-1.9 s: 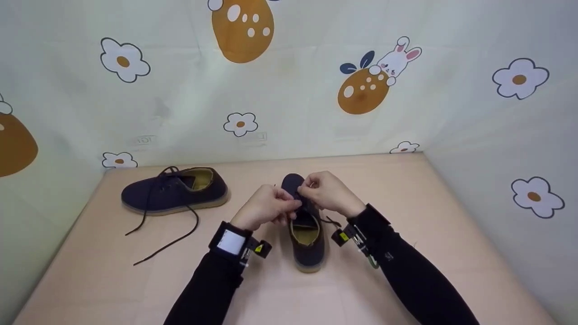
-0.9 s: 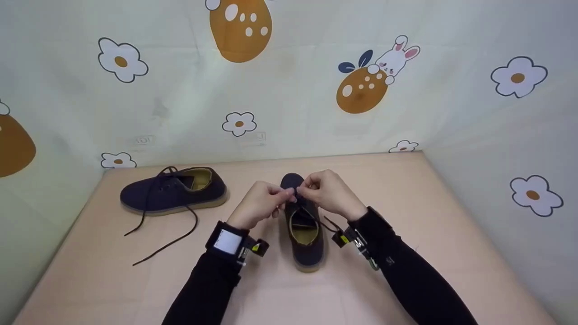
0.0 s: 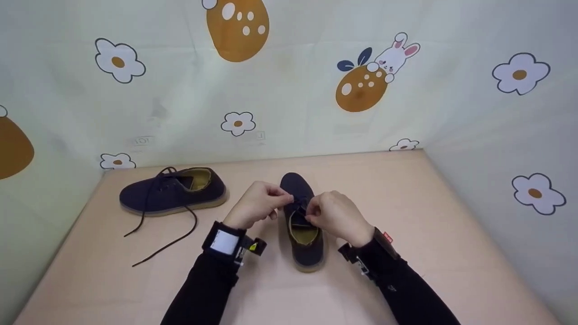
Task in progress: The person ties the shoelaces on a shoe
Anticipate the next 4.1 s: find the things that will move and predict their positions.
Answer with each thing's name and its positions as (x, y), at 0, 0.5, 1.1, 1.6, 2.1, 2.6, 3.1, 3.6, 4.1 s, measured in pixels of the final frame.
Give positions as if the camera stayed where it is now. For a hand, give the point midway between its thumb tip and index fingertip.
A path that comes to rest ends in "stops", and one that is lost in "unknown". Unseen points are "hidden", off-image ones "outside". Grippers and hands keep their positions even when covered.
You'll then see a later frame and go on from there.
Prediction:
right hand: (304, 219) (312, 209) (295, 201) (296, 203) (292, 206) (297, 210) (294, 207) (294, 209) (300, 201)

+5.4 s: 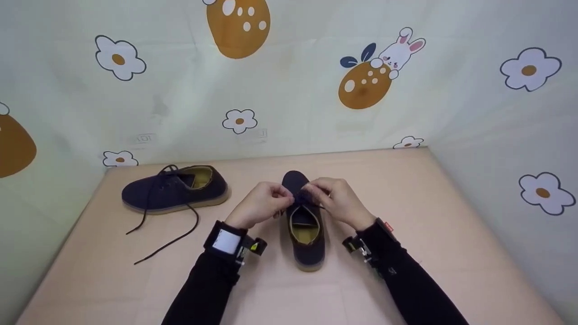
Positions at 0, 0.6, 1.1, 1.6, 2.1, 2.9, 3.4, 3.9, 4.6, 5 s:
left hand: (289, 204) (278, 205) (281, 205) (274, 210) (274, 204) (276, 204) (264, 204) (261, 204) (259, 211) (257, 205)
right hand: (300, 196) (316, 206) (311, 207) (320, 205) (322, 203) (322, 202) (330, 204) (327, 204) (336, 213) (334, 206)

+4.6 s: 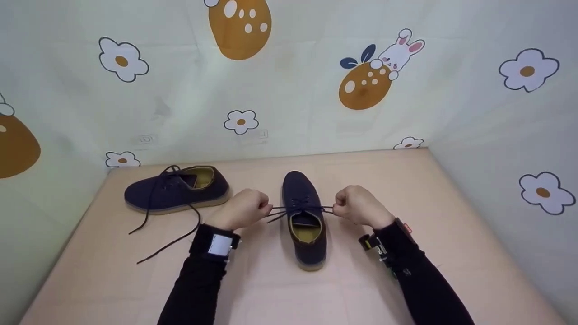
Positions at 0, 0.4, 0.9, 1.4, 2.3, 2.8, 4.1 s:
navy lace-up shoe: (304, 220) (305, 220) (304, 221) (304, 220) (305, 221) (304, 221) (339, 185)
left hand: (260, 211) (258, 205) (259, 211) (260, 214) (277, 223) (288, 227) (330, 192)
right hand: (337, 213) (334, 206) (337, 209) (337, 215) (328, 213) (316, 224) (347, 187)

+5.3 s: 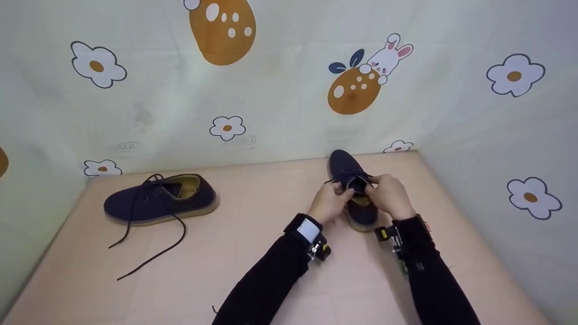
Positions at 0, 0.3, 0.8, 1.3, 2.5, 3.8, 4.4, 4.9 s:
navy lace-up shoe: (162, 200) (162, 200) (162, 200) (161, 201) (197, 193) (294, 237) stops
left hand: (345, 189) (342, 190) (270, 180) (164, 189) (183, 197) (278, 243) (267, 227) (269, 230)
right hand: (363, 186) (365, 185) (364, 178) (357, 182) (334, 188) (308, 238) (310, 220) (303, 215)

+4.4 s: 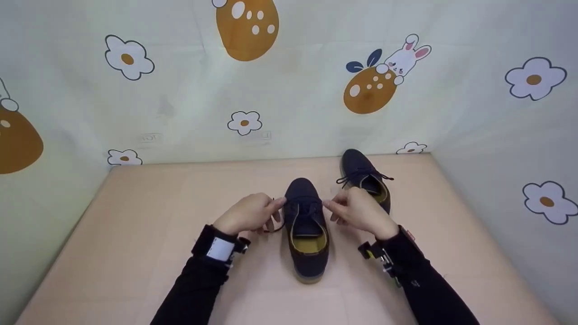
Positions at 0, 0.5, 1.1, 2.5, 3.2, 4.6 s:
left hand: (280, 219) (282, 222) (266, 206) (274, 222) (268, 212) (307, 204)
right hand: (322, 214) (315, 210) (336, 188) (335, 212) (350, 212) (354, 208)

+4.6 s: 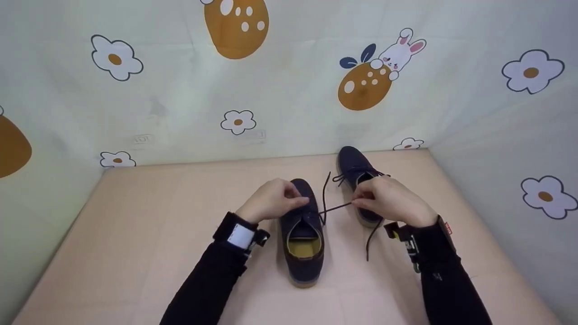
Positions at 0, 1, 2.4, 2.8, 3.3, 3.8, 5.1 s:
left hand: (302, 204) (296, 206) (292, 210) (290, 212) (277, 214) (272, 213) (291, 207)
right hand: (350, 207) (362, 199) (321, 219) (323, 217) (367, 186) (379, 186) (301, 209)

